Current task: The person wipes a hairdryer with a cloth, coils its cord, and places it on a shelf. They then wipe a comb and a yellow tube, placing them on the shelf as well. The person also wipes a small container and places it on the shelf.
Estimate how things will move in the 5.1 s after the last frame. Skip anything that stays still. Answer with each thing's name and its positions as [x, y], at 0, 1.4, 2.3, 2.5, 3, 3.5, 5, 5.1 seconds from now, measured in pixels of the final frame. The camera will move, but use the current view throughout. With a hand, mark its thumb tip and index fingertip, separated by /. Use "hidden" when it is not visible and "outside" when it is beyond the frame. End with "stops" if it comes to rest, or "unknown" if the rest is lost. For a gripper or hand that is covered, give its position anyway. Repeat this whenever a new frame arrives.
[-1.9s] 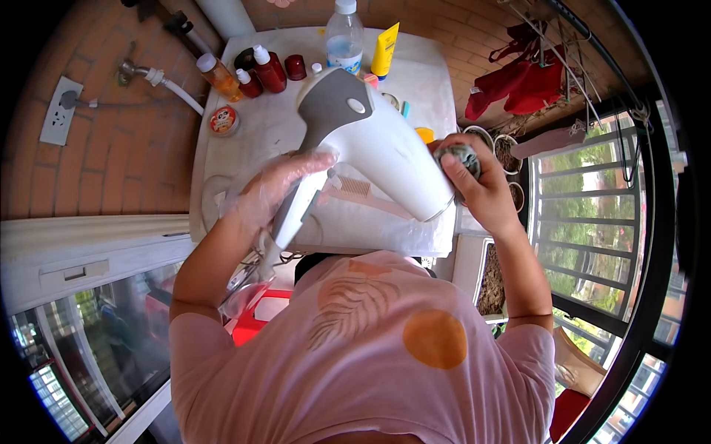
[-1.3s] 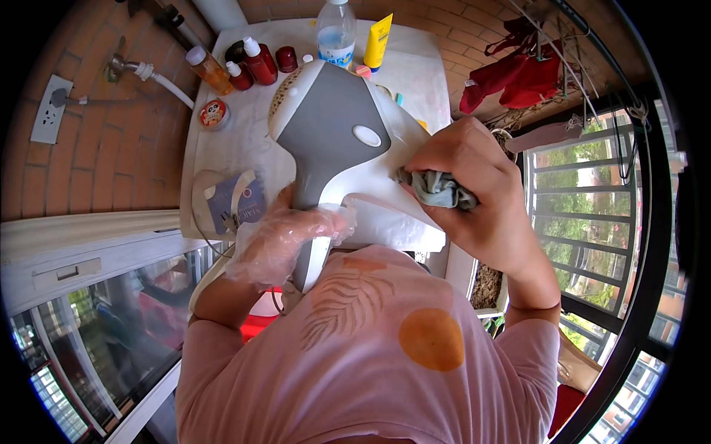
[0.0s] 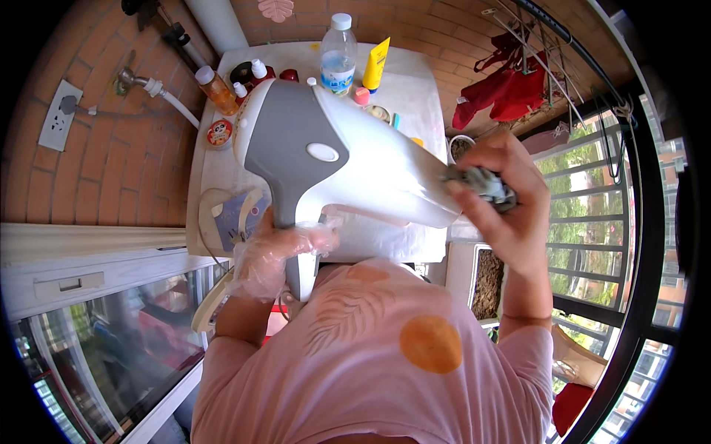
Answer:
white and gray hairdryer: [322, 155] [377, 57] [211, 20] [227, 29] [240, 16] [187, 22] hidden hidden
gray-green cloth: [483, 186] [425, 247] [419, 200] [357, 115] [403, 144] [343, 167] [371, 103] [360, 90]
left hand: [315, 235]/[326, 206] [340, 130]/[411, 147] [324, 181]/[319, 169] [318, 203]/[315, 191] [266, 164]/[309, 191] [290, 90]/[300, 111] [79, 46]/[127, 52] [76, 60]/[129, 62]
right hand: [455, 188]/[466, 167] [404, 279]/[383, 252] [389, 216]/[374, 180] [339, 125]/[308, 81] [406, 136]/[393, 99] [338, 152]/[347, 141] [384, 42]/[353, 46] [377, 18]/[347, 19]

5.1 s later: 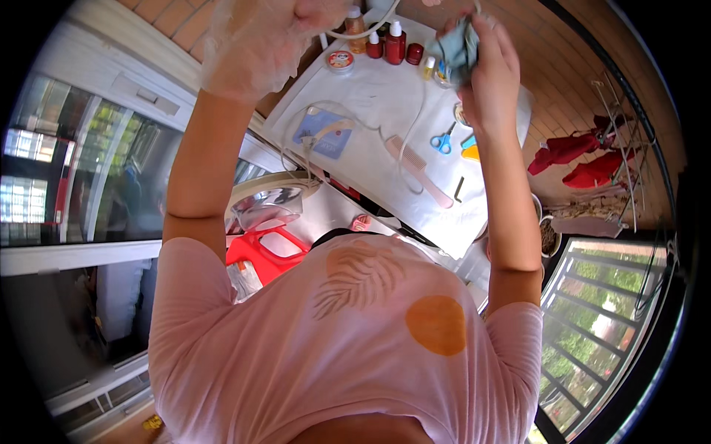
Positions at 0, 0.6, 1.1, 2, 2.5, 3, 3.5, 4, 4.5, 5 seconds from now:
white and gray hairdryer: hidden [193, 9] [160, 54] [158, 24] [333, 38] [598, 428] [571, 436] hidden outside [229, 313]
gray-green cloth: [458, 53] [258, 23] [210, 53] [221, 61] [398, 276] [507, 408] [494, 395] [497, 401] [499, 405] [481, 416]
left hand: outside [261, 35]/[265, 34] [200, 53]/[220, 55] [207, 62]/[218, 53] [396, 287]/[404, 261] [471, 429]/[487, 398] [464, 438]/[460, 426] [426, 363]/[411, 345] [351, 237]/[359, 189] [335, 339]/[378, 305]
right hand: [483, 15]/[466, 10] [256, 6]/outside [349, 128]/[358, 115] [315, 192]/[313, 183] [419, 284]/[423, 265] [528, 412]/[541, 395] [482, 397]/[502, 393] [505, 352]/[514, 347] [511, 397]/[515, 391] [487, 405]/[491, 397]

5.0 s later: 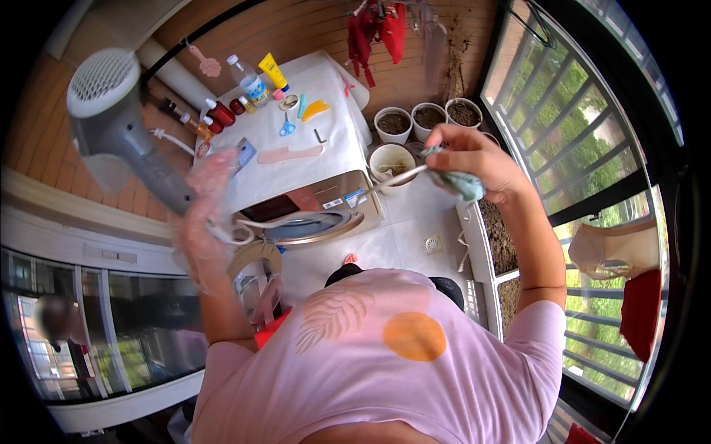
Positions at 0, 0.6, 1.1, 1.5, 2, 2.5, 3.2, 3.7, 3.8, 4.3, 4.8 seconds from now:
white and gray hairdryer: [120, 131] [233, 78] [100, 138] [89, 176] [183, 122] [140, 128] [98, 206] [175, 144] [203, 120] [216, 131] [234, 131]
gray-green cloth: [458, 180] [391, 198] [472, 161] [508, 171] [410, 190] [416, 180] [447, 165] [344, 203] [344, 203] [368, 169] [416, 216]
left hand: [211, 199]/[214, 160] [334, 188]/[322, 191] [205, 175]/[202, 181] [177, 193]/[175, 185] [291, 200]/[298, 185] [266, 177]/[252, 185] [189, 209]/[178, 200] [287, 202]/[277, 204] [302, 206]/[291, 206] [317, 200]/[302, 203] [323, 202]/[309, 205]
right hand: [432, 161]/[432, 158] [367, 170]/[366, 170] [463, 136]/[463, 141] [503, 147]/[501, 152] [395, 163]/[382, 167] [404, 163]/[401, 163] [442, 145]/[431, 144] [332, 180]/[319, 178] [331, 178]/[319, 174] [367, 146]/[359, 144] [396, 172]/[384, 190]

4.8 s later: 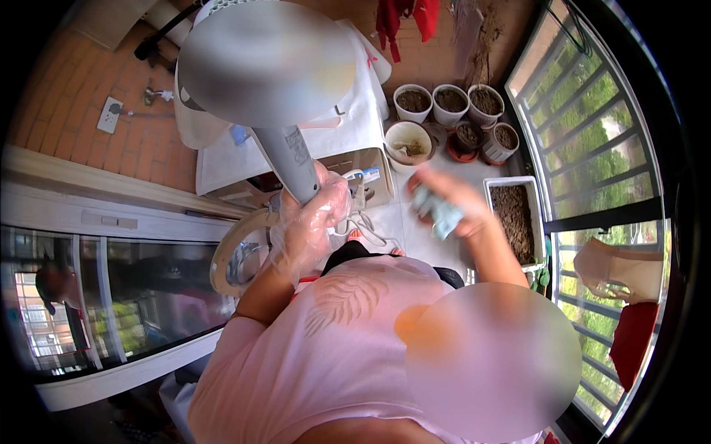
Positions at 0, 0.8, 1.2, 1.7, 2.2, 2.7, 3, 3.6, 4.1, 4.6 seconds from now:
white and gray hairdryer: [244, 100] [231, 112] [234, 109] [212, 113] [184, 160] [158, 192] [187, 161] [168, 162] [114, 211] [124, 136]
gray-green cloth: [437, 210] [383, 242] [409, 191] [403, 182] [402, 205] [420, 214] [404, 171] [400, 143] [329, 134] [329, 134]
left hand: [340, 186]/[325, 188] [354, 193]/[340, 192] [339, 179]/[334, 160] [336, 194]/[339, 169] [343, 188]/[337, 168] [334, 211]/[349, 189] [366, 239]/[381, 216] [288, 223]/[295, 207] [215, 224]/[209, 217] [194, 167]/[205, 149]
right hand: [421, 160]/[405, 177] [358, 230]/[353, 235] [403, 186]/[401, 167] [382, 184]/[392, 166] [376, 212]/[388, 187] [397, 211]/[396, 189] [384, 168]/[386, 153] [398, 132]/[390, 127] [325, 124]/[323, 107] [253, 206]/[243, 210]

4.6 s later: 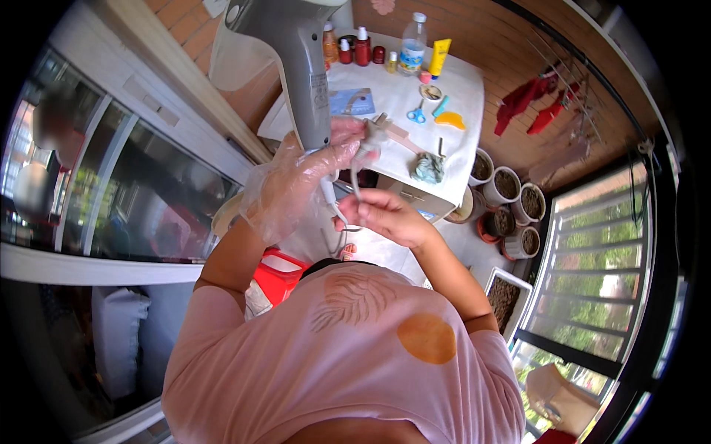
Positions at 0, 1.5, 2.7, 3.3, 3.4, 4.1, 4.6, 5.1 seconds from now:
white and gray hairdryer: [278, 39] outside [581, 105] [561, 160] [555, 161] [580, 148] [545, 160] outside
left hand: [352, 145]/[356, 125] [421, 111]/[418, 108] [558, 229]/[550, 212] [511, 279]/[515, 261] [504, 275]/[505, 265] [516, 262]/[513, 254] [497, 262]/[497, 252] [436, 96]/[421, 94]
right hand: [359, 209]/[342, 203] [445, 259]/[433, 275] [484, 266]/[462, 253] [502, 269]/[503, 265] [497, 275]/[505, 268] [483, 274]/[479, 259] [549, 247]/[534, 243] [550, 360]/[546, 355]

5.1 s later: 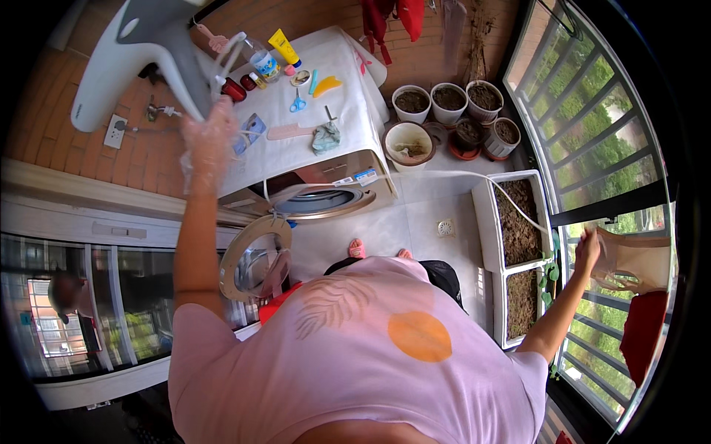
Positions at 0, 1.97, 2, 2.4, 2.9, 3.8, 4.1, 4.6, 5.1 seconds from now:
white and gray hairdryer: [144, 39] [322, 58] [322, 61] [298, 71] [230, 59] [276, 59] [326, 57] [338, 67] [327, 64]
left hand: [226, 101]/[219, 108] [353, 185]/[362, 170] [350, 182]/[358, 169] [350, 170]/[359, 158] [299, 149]/[299, 149] [330, 163]/[327, 170] [354, 170]/[350, 178] [361, 180]/[366, 169] [354, 171]/[356, 177]
right hand: [592, 226]/[584, 223] [351, 169]/[347, 164] [360, 160]/[357, 160] [374, 128]/[365, 137] [398, 221]/[396, 233] [469, 184]/[466, 200] [426, 183]/[429, 172] [402, 147]/[392, 161] [374, 194]/[373, 191]

